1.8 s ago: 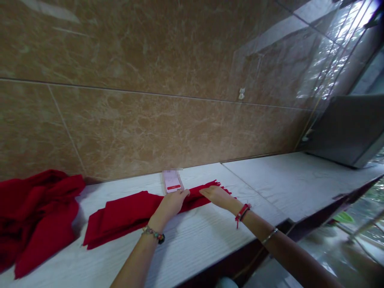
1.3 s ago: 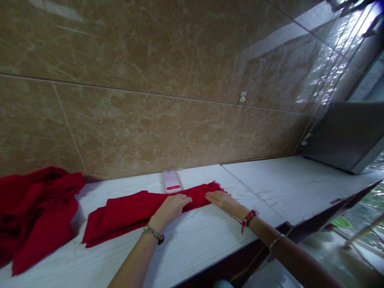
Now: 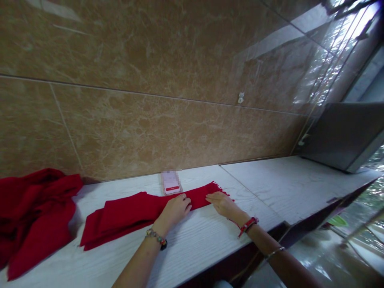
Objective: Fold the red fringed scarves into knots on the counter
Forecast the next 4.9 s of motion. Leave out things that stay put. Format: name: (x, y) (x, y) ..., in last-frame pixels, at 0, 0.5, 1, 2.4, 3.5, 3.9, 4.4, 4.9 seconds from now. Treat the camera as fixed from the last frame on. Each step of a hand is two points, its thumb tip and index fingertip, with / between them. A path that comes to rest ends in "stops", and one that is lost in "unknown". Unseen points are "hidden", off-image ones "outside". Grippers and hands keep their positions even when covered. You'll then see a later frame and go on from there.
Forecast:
left hand: (190, 206)/(190, 206) (192, 211)/(192, 200) stops
right hand: (213, 201)/(204, 200) (199, 200)/(195, 190) (214, 190)/(208, 189) (224, 193)/(222, 198) (224, 192)/(219, 195) (227, 191)/(223, 194) (224, 191)/(220, 194) (225, 190)/(219, 191)

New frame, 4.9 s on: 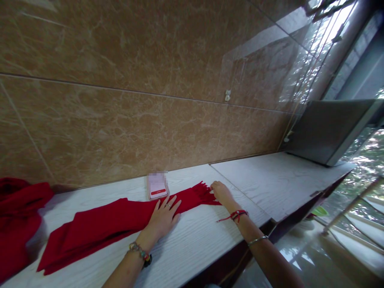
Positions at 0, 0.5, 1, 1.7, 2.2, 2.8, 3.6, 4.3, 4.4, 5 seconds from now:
right hand: (213, 190)/(207, 192) (212, 190)/(206, 192) (207, 193)/(200, 193) (213, 190)/(211, 193) (202, 188)/(197, 183) (192, 192)/(190, 183) (182, 207)/(176, 198) (178, 213)/(173, 213) stops

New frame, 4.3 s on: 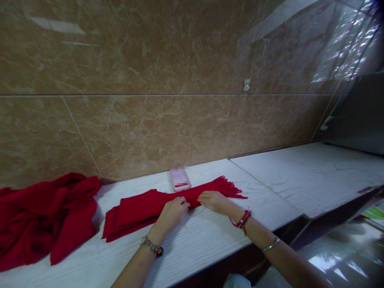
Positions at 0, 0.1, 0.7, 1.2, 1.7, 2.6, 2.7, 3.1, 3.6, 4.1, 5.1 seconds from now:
red fringed scarf: (163, 202) (163, 202) (162, 198) (164, 200) (163, 203) (161, 206) (162, 206) (161, 204) (175, 204) stops
left hand: (187, 208)/(190, 208) (187, 207)/(189, 208) (180, 205)/(184, 207) (185, 211)/(186, 212) (187, 207)/(183, 197) (189, 211)/(184, 199) (189, 211)/(184, 199) (188, 212)/(182, 198) (170, 205)/(167, 193) (130, 228)/(123, 207) (128, 217)/(131, 217)
right hand: (201, 203)/(196, 203) (201, 203)/(197, 203) (203, 201)/(199, 202) (201, 206)/(195, 201) (199, 203)/(194, 189) (202, 199)/(199, 188) (204, 196)/(203, 187) (190, 200)/(186, 190) (193, 202)/(186, 195) (193, 206)/(187, 197) (207, 203)/(199, 196)

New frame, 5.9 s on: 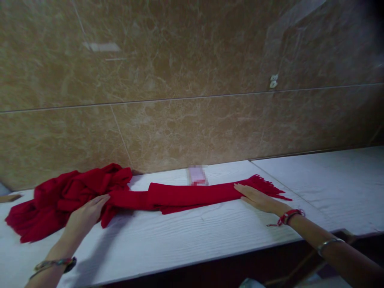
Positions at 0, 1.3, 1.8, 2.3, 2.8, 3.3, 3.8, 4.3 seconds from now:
left hand: (98, 206)/(110, 198) (156, 206)/(160, 190) (164, 212)/(165, 210) (152, 207)/(152, 210) (173, 208)/(174, 207) (131, 217)/(138, 212) (156, 219)/(161, 205) (112, 213)/(115, 198)

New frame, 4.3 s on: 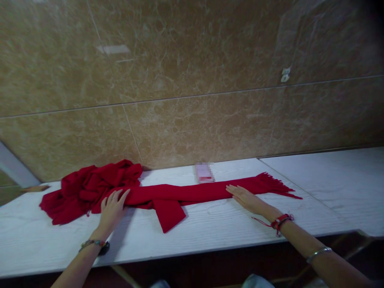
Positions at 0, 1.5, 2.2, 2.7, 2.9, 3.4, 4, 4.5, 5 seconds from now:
left hand: (125, 204)/(128, 191) (144, 196)/(150, 197) (149, 208)/(149, 204) (133, 199)/(131, 191) (152, 196)/(148, 185) (175, 194)/(182, 193) (182, 192)/(190, 192) (188, 197)/(190, 196) (185, 194)/(189, 195)

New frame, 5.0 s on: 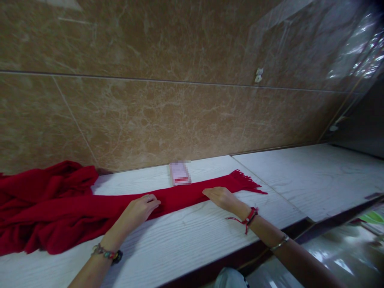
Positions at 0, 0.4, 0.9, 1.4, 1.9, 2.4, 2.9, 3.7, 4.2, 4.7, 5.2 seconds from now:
left hand: (155, 205)/(161, 204) (160, 207)/(163, 203) (157, 204)/(165, 202) (160, 208)/(164, 209) (168, 204)/(172, 203) (166, 206)/(172, 206) (165, 211)/(174, 206) (177, 209)/(177, 198) (174, 203)/(177, 206) (171, 206)/(170, 195) (171, 208)/(166, 195)
right hand: (210, 197)/(203, 194) (209, 195)/(203, 194) (205, 196)/(200, 194) (206, 198)/(202, 199) (196, 200)/(193, 198) (197, 202)/(196, 202) (200, 203)/(198, 204) (200, 204)/(193, 204) (192, 199)/(187, 197) (185, 207)/(178, 197) (185, 206)/(181, 192)

